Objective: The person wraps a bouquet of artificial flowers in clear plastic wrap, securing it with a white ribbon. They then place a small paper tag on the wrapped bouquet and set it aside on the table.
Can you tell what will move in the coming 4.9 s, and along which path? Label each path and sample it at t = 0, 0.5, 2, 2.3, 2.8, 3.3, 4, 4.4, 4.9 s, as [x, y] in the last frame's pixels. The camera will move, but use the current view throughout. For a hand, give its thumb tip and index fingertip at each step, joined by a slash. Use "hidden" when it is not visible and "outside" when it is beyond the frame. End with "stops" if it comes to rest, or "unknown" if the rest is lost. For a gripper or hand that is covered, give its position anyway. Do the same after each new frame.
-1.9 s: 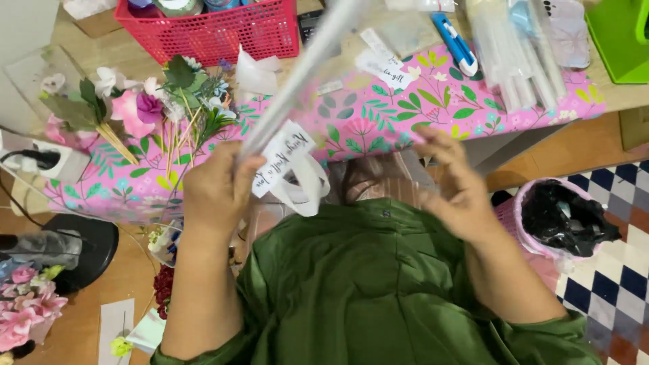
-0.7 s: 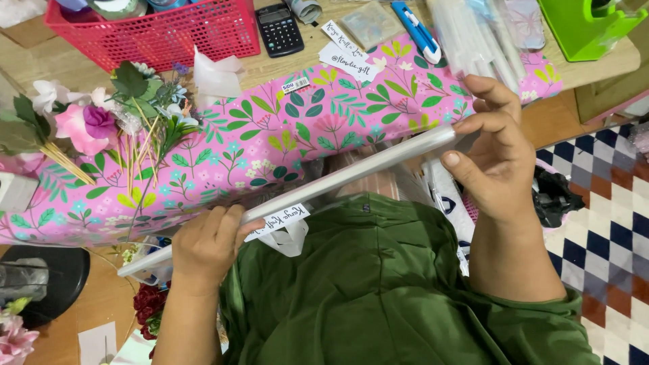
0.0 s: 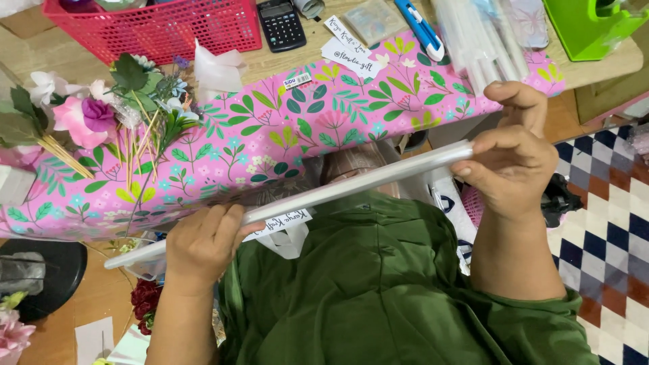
clear plastic wrap with white ribbon and label: [289, 206] [292, 213] [323, 210] [261, 133] [203, 102] [205, 105] [184, 112] [185, 120] [239, 97]
left hand: [265, 224]/[235, 211] [271, 228]/[246, 218] [297, 221]/[294, 228] [255, 155]/[270, 152] [228, 130]/[253, 103] [202, 115]/[233, 108] [178, 128]/[220, 116] [203, 133]/[234, 117] [219, 124]/[217, 74]
right hand: [455, 165]/[473, 147] [463, 181]/[474, 151] [487, 128]/[511, 80] [355, 197]/[347, 136] [316, 177]/[311, 142] [324, 221]/[316, 214] [320, 211]/[321, 203] [308, 215]/[305, 175] [322, 183]/[329, 182]

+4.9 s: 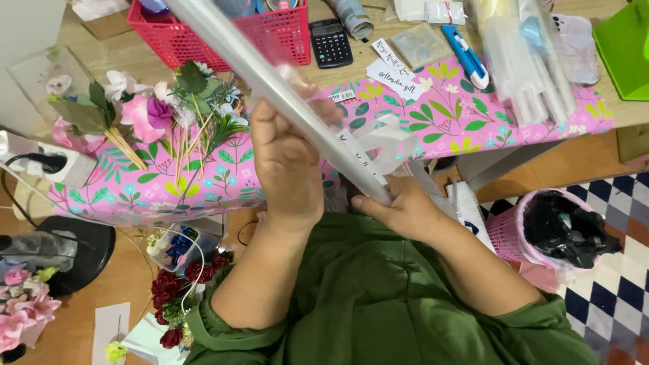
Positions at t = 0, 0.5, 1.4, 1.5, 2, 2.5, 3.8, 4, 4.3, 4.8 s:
clear plastic wrap with white ribbon and label: [299, 114] [257, 144] [230, 161] [230, 172] [264, 149] [307, 128] [330, 174] [320, 180] [311, 147] [313, 154]
left hand: [296, 141]/[290, 93] [241, 149]/[281, 153] [173, 154]/[230, 175] [142, 164]/[206, 180] [167, 180]/[190, 76] [357, 166]/[364, 145] [336, 152]/[356, 157] [354, 161]/[373, 165] [376, 171]/[382, 163] [344, 157]/[345, 135]
right hand: [361, 200]/[367, 199] [358, 208]/[364, 208] [362, 221]/[380, 218] [364, 236]/[378, 233] [373, 217]/[387, 215] [362, 212]/[373, 214] [492, 217]/[549, 196] [396, 207]/[424, 179] [428, 178]/[430, 175] [423, 171]/[417, 183]

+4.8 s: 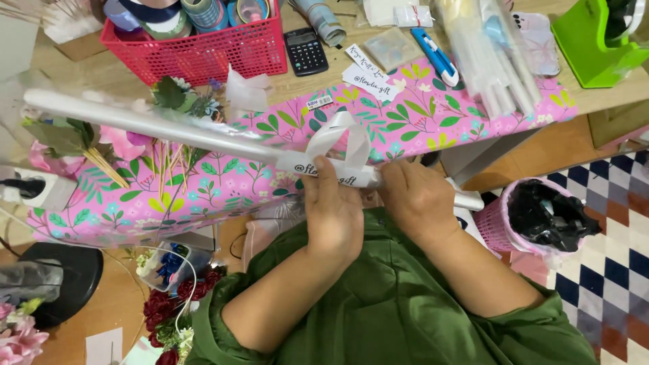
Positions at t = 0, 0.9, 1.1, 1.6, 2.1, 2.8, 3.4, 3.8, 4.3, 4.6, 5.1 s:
clear plastic wrap with white ribbon and label: [289, 160] [315, 128] [354, 134] [364, 140] [367, 131] [430, 103] [436, 103] [438, 105] [435, 119] [432, 121] [425, 145]
left hand: [318, 161]/[319, 139] [347, 149]/[329, 137] [371, 164]/[359, 150] [379, 185]/[376, 166] [380, 162]/[380, 160] [429, 140]/[423, 142] [432, 145]/[425, 146] [434, 145]/[428, 148] [434, 155]/[423, 156] [421, 165]/[409, 166] [416, 181]/[403, 176]
right hand: [396, 169]/[392, 181] [392, 211]/[402, 145] [415, 157]/[421, 107] [382, 115]/[390, 109] [429, 119]/[430, 89] outside [645, 32]/[647, 42] outside [648, 60]/outside outside [516, 176]/[573, 125]

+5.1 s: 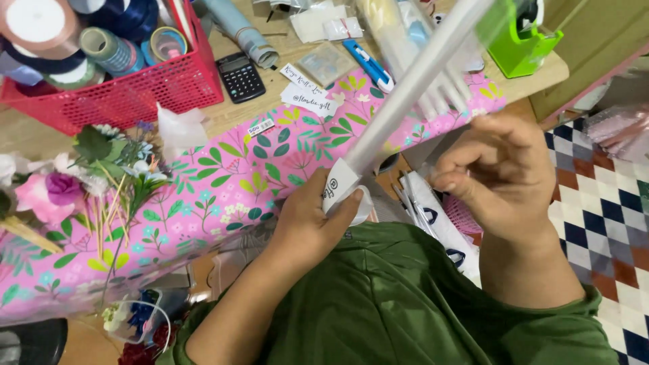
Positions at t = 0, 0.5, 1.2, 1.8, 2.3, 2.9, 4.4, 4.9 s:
clear plastic wrap with white ribbon and label: [360, 157] [394, 189] [432, 151] [498, 126] [510, 103] [476, 86] [460, 74] [404, 49]
left hand: [356, 195]/[346, 190] [370, 252]/[364, 241] [407, 216]/[405, 217] [407, 213]/[426, 208] [406, 211]/[401, 213] [362, 187]/[363, 179] [378, 192]/[396, 230] [370, 174]/[372, 206]
right hand: [444, 179]/[482, 126] [408, 193]/[446, 163] [484, 170]/[435, 125] [605, 55]/[570, 61] outside/[559, 36] [384, 148]/[395, 138] [410, 165]/[393, 148] [529, 32]/[521, 26]

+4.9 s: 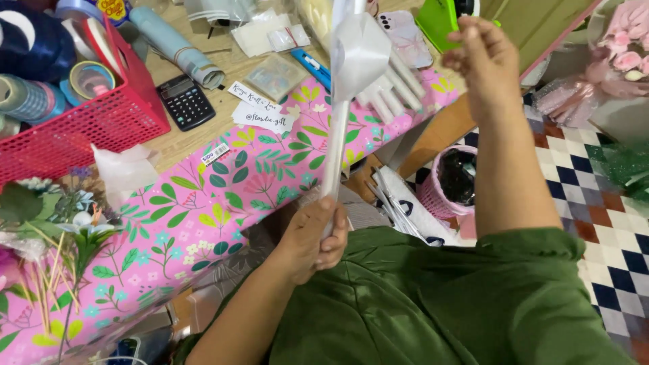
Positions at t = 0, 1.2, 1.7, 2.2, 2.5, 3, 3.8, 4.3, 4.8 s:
clear plastic wrap with white ribbon and label: [347, 66] [375, 50] [376, 49] [363, 50] [312, 55] [310, 81] [298, 106] [311, 110] [306, 120]
left hand: [332, 196]/[340, 228] [342, 181]/[348, 201] [344, 182]/[349, 206] [335, 197]/[343, 218] [310, 208]/[315, 232] [294, 231]/[296, 245] [293, 252]/[305, 281] [286, 276]/[298, 315] [293, 268]/[309, 306]
right hand: [466, 34]/[458, 28] [497, 15]/[497, 21] [494, 31]/[502, 36] [496, 56]/[498, 58] [462, 73]/[465, 79] [328, 243]/[350, 201] [296, 233]/[310, 175] [305, 261]/[280, 236] [315, 265]/[286, 221]

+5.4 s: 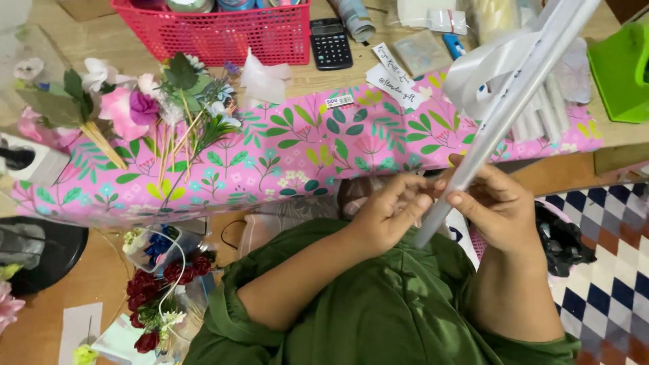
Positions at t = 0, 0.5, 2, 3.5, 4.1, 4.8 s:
clear plastic wrap with white ribbon and label: [512, 91] [616, 248] [493, 260] hidden hidden hidden
slim clear plastic-wrapped tube: [556, 86] [556, 86] [556, 86] [556, 86] [587, 55] [639, 83]
left hand: [425, 201]/[432, 189] [468, 215]/[472, 209] [479, 244]/[510, 212] [406, 231]/[410, 172] [417, 230]/[424, 174] [437, 240]/[451, 190]
right hand: [453, 199]/[454, 163] [524, 252]/[520, 241] [498, 287]/[515, 265] [568, 133]/[577, 129] [545, 125]/[560, 125] [557, 155]/[574, 149]

